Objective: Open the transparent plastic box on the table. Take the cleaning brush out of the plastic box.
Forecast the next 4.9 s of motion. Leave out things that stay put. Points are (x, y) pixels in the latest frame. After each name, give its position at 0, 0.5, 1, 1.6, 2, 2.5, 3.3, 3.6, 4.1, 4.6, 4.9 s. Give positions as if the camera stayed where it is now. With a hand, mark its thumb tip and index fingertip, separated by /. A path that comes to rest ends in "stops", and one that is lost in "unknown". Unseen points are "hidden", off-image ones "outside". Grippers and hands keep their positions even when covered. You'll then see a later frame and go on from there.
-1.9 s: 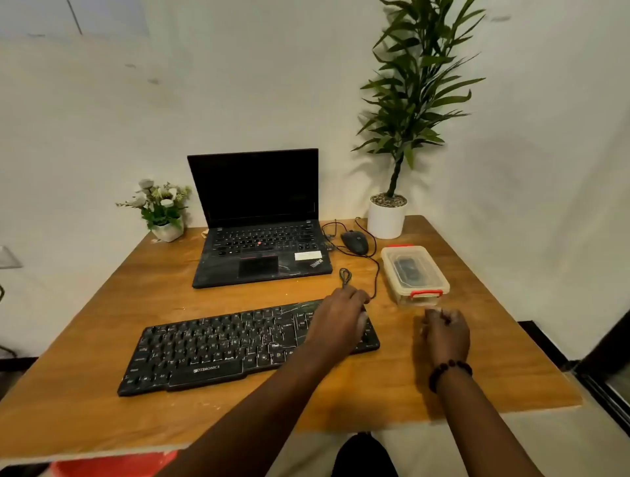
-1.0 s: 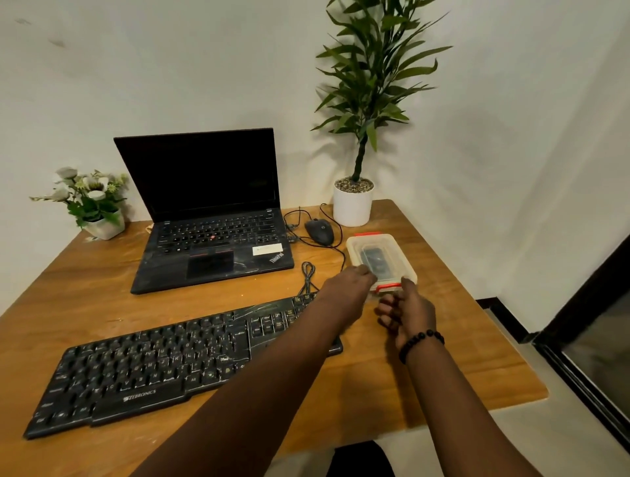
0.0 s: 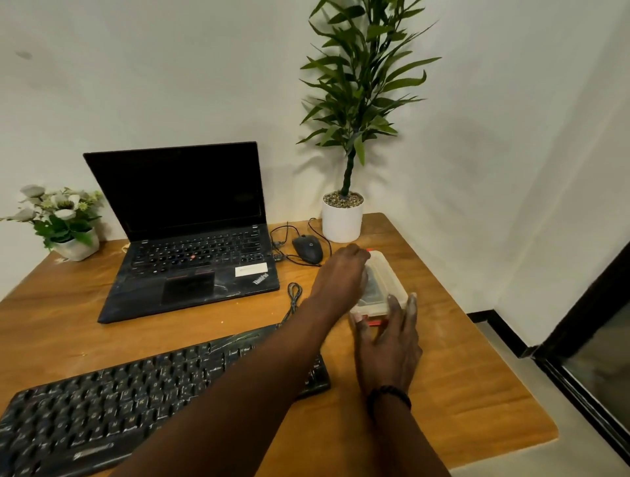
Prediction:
translucent plastic box lid: (377, 283) (380, 280) (375, 275) (371, 274) (411, 277) (439, 301) (429, 304) stops
black cleaning brush: (370, 287) (370, 287) (370, 287) (370, 287) (370, 287) (370, 287) (370, 287) (367, 278) (368, 264) (314, 289) (309, 340)
left hand: (362, 268)/(367, 253) (388, 275)/(366, 249) (351, 263)/(325, 258) (357, 277)/(349, 274) (418, 271)/(402, 264) (367, 289)/(361, 274) (359, 293)/(351, 278) (361, 299)/(355, 283) (333, 271)/(338, 282) (313, 261)/(313, 284) (306, 301)/(308, 323)
right hand: (360, 318)/(392, 296) (365, 311)/(392, 293) (378, 302)/(420, 287) (380, 308)/(416, 290) (409, 313)/(426, 306) (436, 325)/(435, 330) (416, 284)/(427, 274) (365, 290)/(377, 287) (369, 259)/(366, 261) (316, 288)/(305, 283) (301, 338)/(298, 336)

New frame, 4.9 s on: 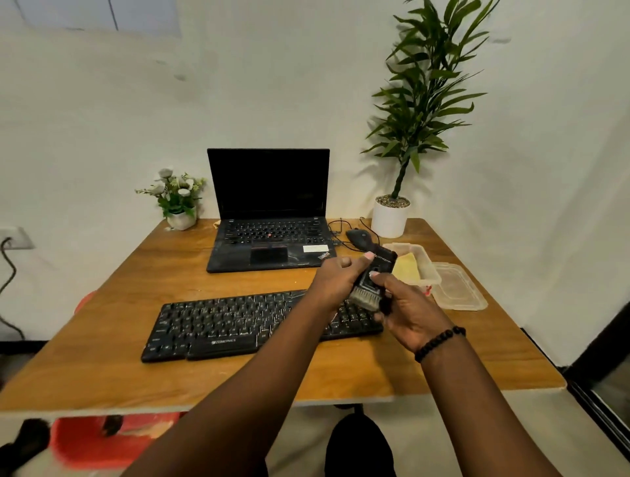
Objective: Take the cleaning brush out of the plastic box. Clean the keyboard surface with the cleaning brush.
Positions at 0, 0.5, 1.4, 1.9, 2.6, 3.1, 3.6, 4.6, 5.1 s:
black cleaning brush: (374, 277) (387, 269) (362, 269) (358, 275) (363, 273) (382, 314) (377, 285) (377, 297) (383, 307)
left hand: (371, 254)/(367, 275) (320, 333)/(304, 274) (311, 346)/(307, 285) (310, 351)/(307, 288) (307, 357)/(306, 292) (305, 358)/(302, 293) (325, 357)/(316, 297) stops
right hand: (368, 276)/(362, 279) (376, 273)/(380, 269) (361, 288)/(363, 272) (360, 293)/(360, 277) (359, 288)/(369, 271) (371, 327)/(381, 307) (366, 297)/(379, 286) (365, 308)/(381, 292) (373, 319)/(385, 304)

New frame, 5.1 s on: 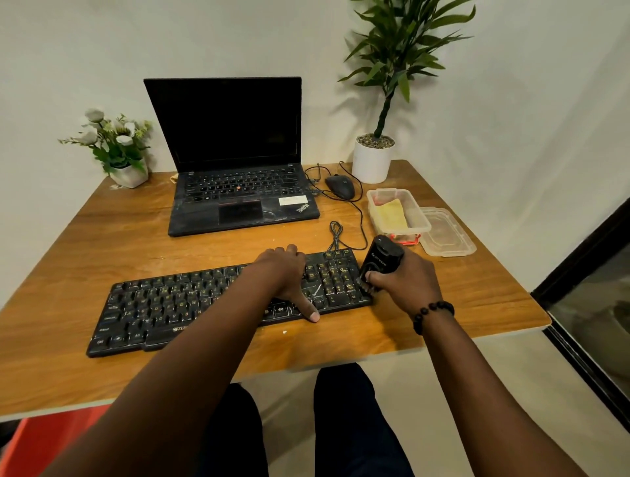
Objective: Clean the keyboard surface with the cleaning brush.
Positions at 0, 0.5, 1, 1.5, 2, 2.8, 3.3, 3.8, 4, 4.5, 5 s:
black cleaning brush: (380, 262) (377, 269) (367, 267) (367, 257) (352, 245) (342, 247) (339, 254) (349, 266) (339, 245) (345, 256) (329, 243)
right hand: (367, 274)/(379, 257) (364, 285)/(375, 265) (352, 283)/(363, 264) (352, 274)/(362, 256) (340, 256)/(352, 237) (329, 262)/(342, 240) (327, 269)/(338, 249) (335, 283)/(344, 265) (324, 260)/(336, 238) (330, 273)/(340, 251) (315, 261)/(331, 248)

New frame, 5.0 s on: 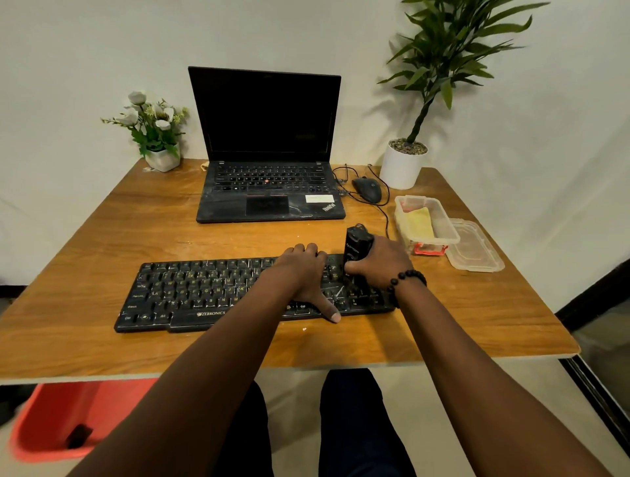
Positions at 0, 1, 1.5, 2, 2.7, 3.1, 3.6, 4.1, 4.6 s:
black cleaning brush: (357, 249) (359, 246) (370, 253) (371, 252) (396, 261) (401, 264) (401, 275) (390, 296) (368, 306)
left hand: (337, 318)/(325, 251) (339, 321)/(327, 252) (338, 321)/(325, 252) (337, 319)/(324, 251) (336, 322)/(325, 252) (336, 321)/(325, 251) (338, 321)/(326, 252) (342, 322)/(328, 253) (318, 324)/(307, 254)
right hand: (341, 265)/(358, 255) (350, 266)/(356, 244) (368, 275)/(366, 255) (369, 273)/(369, 253) (394, 279)/(398, 260) (394, 284)/(401, 266) (387, 292)/(393, 264) (371, 305)/(385, 287) (349, 312)/(366, 293)

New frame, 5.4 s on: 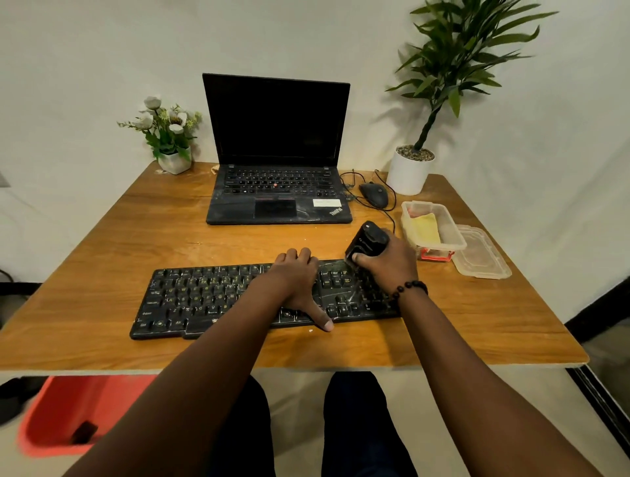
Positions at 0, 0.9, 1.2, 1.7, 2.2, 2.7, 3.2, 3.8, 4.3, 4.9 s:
black cleaning brush: (366, 244) (373, 280) (366, 296) (348, 291) (356, 288) (361, 307) (365, 306) (334, 292) (349, 284) (361, 307)
left hand: (330, 327)/(316, 258) (329, 328)/(314, 259) (326, 325)/(312, 257) (328, 328)/(314, 257) (329, 327)/(316, 257) (328, 328)/(313, 258) (317, 329)/(310, 256) (304, 329)/(297, 259) stops
right hand: (352, 255)/(366, 238) (357, 290)/(370, 274) (349, 308)/(361, 293) (333, 305)/(342, 276) (339, 301)/(350, 277) (342, 317)/(361, 293) (349, 314)/(365, 296) (320, 307)/(332, 279) (334, 296)/(347, 272) (343, 319)/(356, 294)

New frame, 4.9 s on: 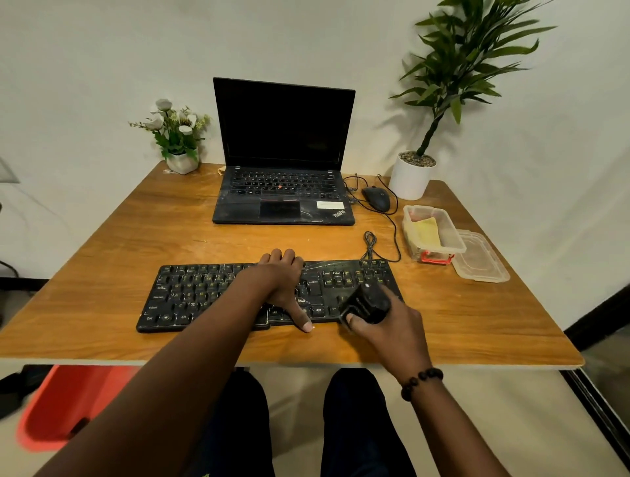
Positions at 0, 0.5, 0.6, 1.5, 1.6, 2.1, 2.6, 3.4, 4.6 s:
black cleaning brush: (363, 304) (350, 268) (349, 264) (335, 257) (331, 256) (333, 259) (321, 252) (332, 252) (330, 253)
right hand: (346, 315)/(359, 292) (340, 285)/(348, 268) (342, 279)/(350, 263) (327, 274)/(334, 257) (325, 272)/(330, 255) (327, 277)/(328, 253) (318, 269)/(321, 249) (330, 268)/(332, 248) (324, 269)/(331, 251)

